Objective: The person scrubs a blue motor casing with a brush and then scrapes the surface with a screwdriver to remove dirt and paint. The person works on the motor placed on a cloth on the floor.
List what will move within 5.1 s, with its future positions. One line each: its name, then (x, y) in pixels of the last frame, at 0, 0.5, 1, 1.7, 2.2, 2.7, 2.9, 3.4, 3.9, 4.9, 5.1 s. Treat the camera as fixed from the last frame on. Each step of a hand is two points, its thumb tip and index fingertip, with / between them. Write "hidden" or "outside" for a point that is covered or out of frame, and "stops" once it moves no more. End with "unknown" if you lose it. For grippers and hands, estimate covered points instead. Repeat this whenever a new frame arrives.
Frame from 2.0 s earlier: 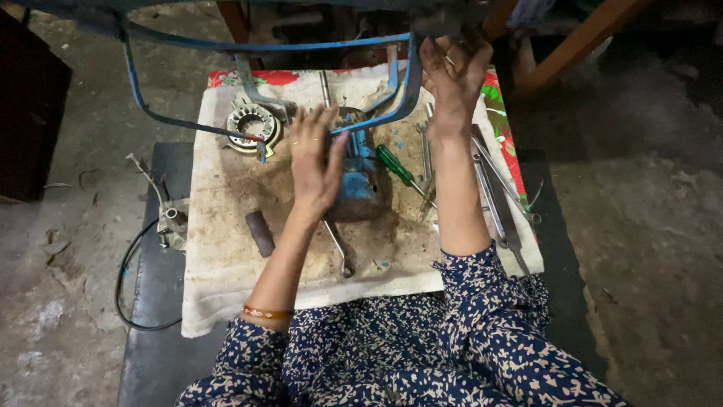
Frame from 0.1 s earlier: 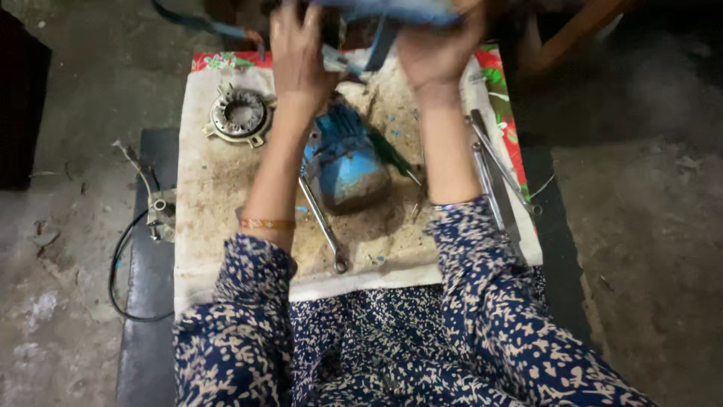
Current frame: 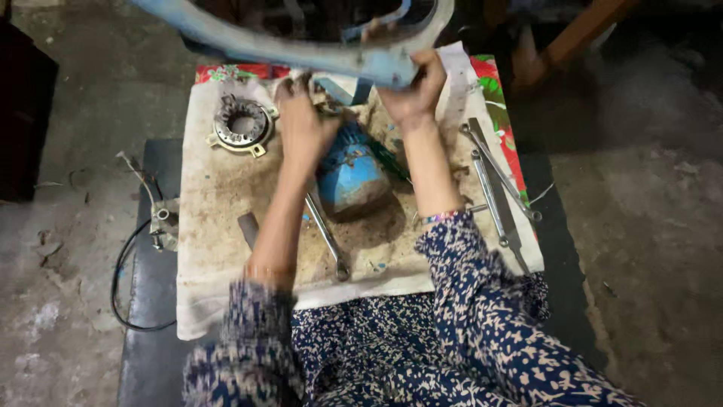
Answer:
blue metal frame: (328, 59) (338, 93) stops
blue motor: (348, 165) (336, 154) stops
small olive-handled screwdriver: (415, 167) (415, 167) (415, 167) (415, 167) (415, 167) (415, 167) (404, 159) (294, 105) (242, 67) (216, 75) (228, 81)
left hand: (342, 108)/(302, 60) (306, 151)/(282, 126) (293, 131)/(277, 114) (299, 146)/(273, 119) stops
right hand: (434, 30)/(408, 12) (391, 142)/(402, 120) (366, 191)/(389, 151) (398, 170)/(388, 158) (401, 168)/(389, 153) (413, 157)/(426, 153) (415, 172)/(441, 156) (415, 138)/(438, 82) (407, 66)/(371, 83) (399, 71)/(371, 105) (384, 69)/(367, 99)

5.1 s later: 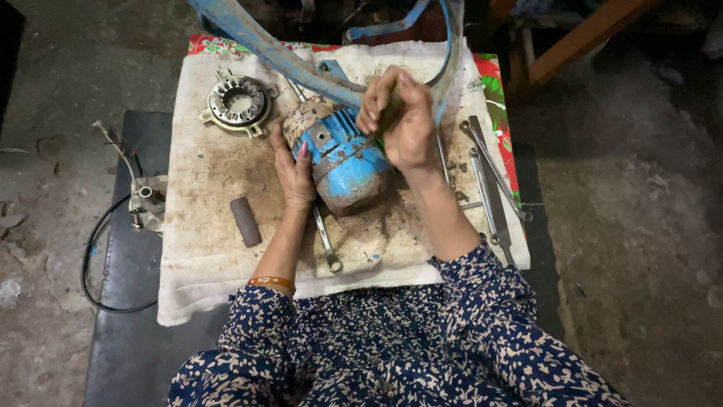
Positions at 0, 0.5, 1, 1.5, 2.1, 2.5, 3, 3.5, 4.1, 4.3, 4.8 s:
small olive-handled screwdriver: (387, 111) (386, 100) (402, 84) (404, 99) (399, 132) (390, 130) (386, 125) (375, 110) (385, 111) (390, 110) (397, 130)
right hand: (408, 77)/(387, 104) (386, 65)/(377, 90) (440, 61)/(404, 97) (448, 64)/(410, 88) (418, 85)/(414, 86) (383, 105)/(381, 94) (388, 85)/(374, 126) (395, 85)/(367, 96) (385, 56)/(361, 87) (412, 59)/(382, 81) (419, 58)/(413, 73)

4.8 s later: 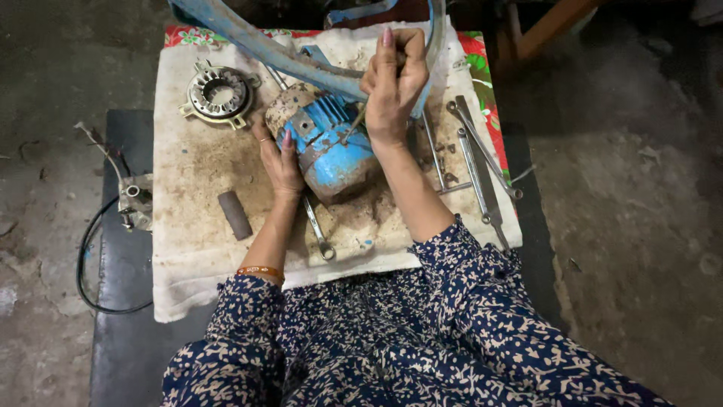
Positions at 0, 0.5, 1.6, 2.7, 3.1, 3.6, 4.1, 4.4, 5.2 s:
small olive-handled screwdriver: (366, 109) (443, 163) (383, 151) (393, 180) (413, 206) (376, 239) stops
green-handled screwdriver: (380, 147) (380, 147) (380, 147) (391, 154) (438, 178) (447, 166) (452, 135) (425, 161) (473, 150)
right hand: (390, 34)/(385, 51) (463, 112)/(463, 112) (386, 165)/(402, 123) (380, 151)/(414, 126) (398, 175)/(423, 128) (430, 175)/(437, 126) (448, 133)/(431, 153) (424, 140)/(415, 157) (486, 129)/(459, 160)

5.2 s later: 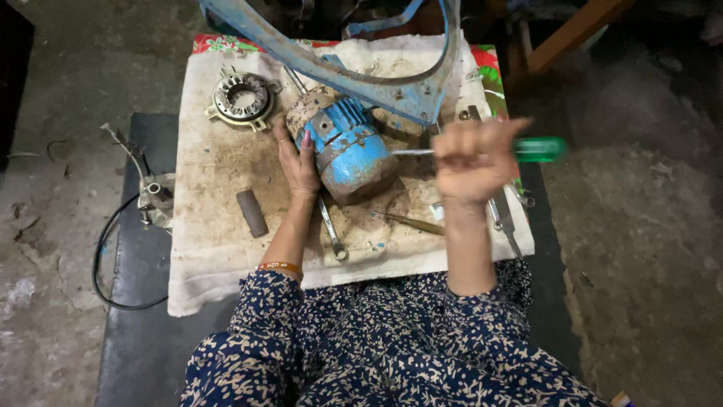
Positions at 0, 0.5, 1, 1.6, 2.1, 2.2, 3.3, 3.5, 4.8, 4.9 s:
green-handled screwdriver: (497, 150) (484, 154) (421, 167) (492, 181) (450, 175) (451, 167) (422, 199) (423, 207) (408, 193) (439, 194)
left hand: (306, 135)/(281, 114) (307, 135)/(281, 115) (308, 135)/(281, 113) (308, 135)/(281, 114) (305, 134)/(279, 113) (305, 133)/(279, 112) (362, 97)/(312, 78) (363, 102)/(313, 80) stops
right hand: (511, 129)/(483, 160) (483, 132)/(464, 160) (441, 137)/(427, 166) (486, 160)/(465, 184) (446, 155)/(441, 156) (448, 152)/(452, 146) (430, 214)/(433, 200) (424, 212)/(428, 199) (414, 199)/(417, 188) (439, 203)/(443, 192)

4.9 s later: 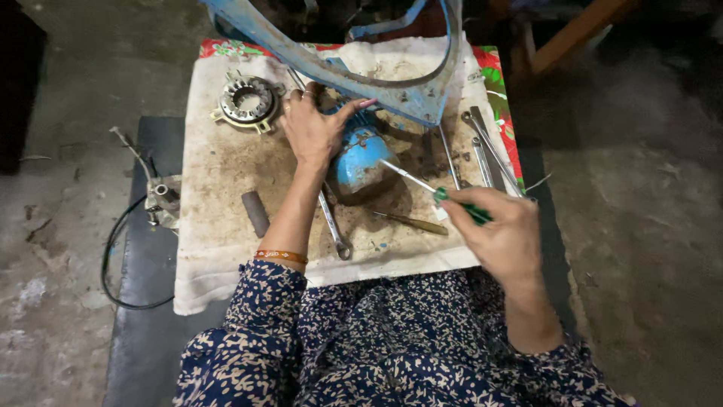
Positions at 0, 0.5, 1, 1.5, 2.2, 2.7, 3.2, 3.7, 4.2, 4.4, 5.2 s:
green-handled screwdriver: (441, 196) (422, 208) (439, 198) (442, 202) (451, 205) (447, 205) (433, 199) (436, 187) (416, 176) stops
left hand: (360, 105)/(315, 82) (362, 104)/(318, 81) (346, 122)/(316, 105) (374, 174)/(366, 165) (356, 163)/(348, 169) (293, 114)/(291, 120) (331, 96)/(316, 86) (348, 139)/(341, 123) (380, 169)/(368, 163) (377, 166)/(364, 162) (368, 149)/(349, 147)
right hand: (441, 205)/(444, 193) (426, 214)/(429, 204) (443, 204)/(448, 194) (447, 206)/(451, 198) (453, 212)/(460, 200) (447, 213)/(453, 201) (434, 209)/(441, 201) (439, 190)/(441, 187) (420, 177)/(424, 177) (410, 173)/(420, 176) (408, 218)/(416, 211)

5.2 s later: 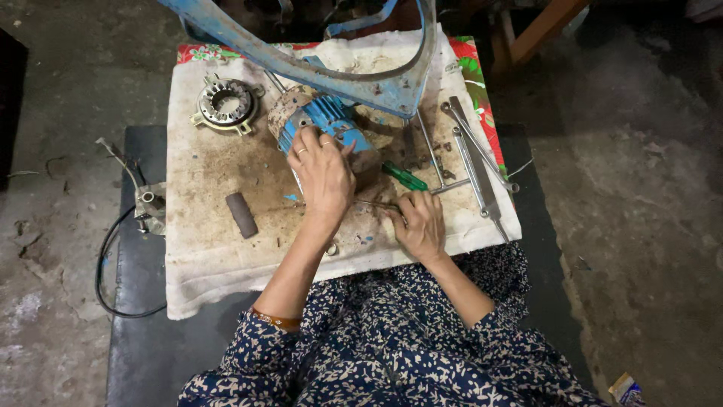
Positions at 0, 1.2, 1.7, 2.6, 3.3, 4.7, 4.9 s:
small olive-handled screwdriver: (392, 208) (366, 170) (354, 170) (361, 172) (357, 171) (345, 169) (374, 166)
left hand: (344, 142)/(325, 142) (347, 101)/(281, 78) (347, 104)/(283, 78) (339, 103)/(289, 80) (298, 91)/(293, 83) (305, 89)/(302, 79) (305, 94)/(301, 82)
right hand: (389, 209)/(397, 202) (381, 180)/(382, 170) (368, 178)/(370, 170) (383, 182)/(381, 171) (367, 177)/(368, 172) (365, 181)/(368, 170) (387, 181)/(389, 170)

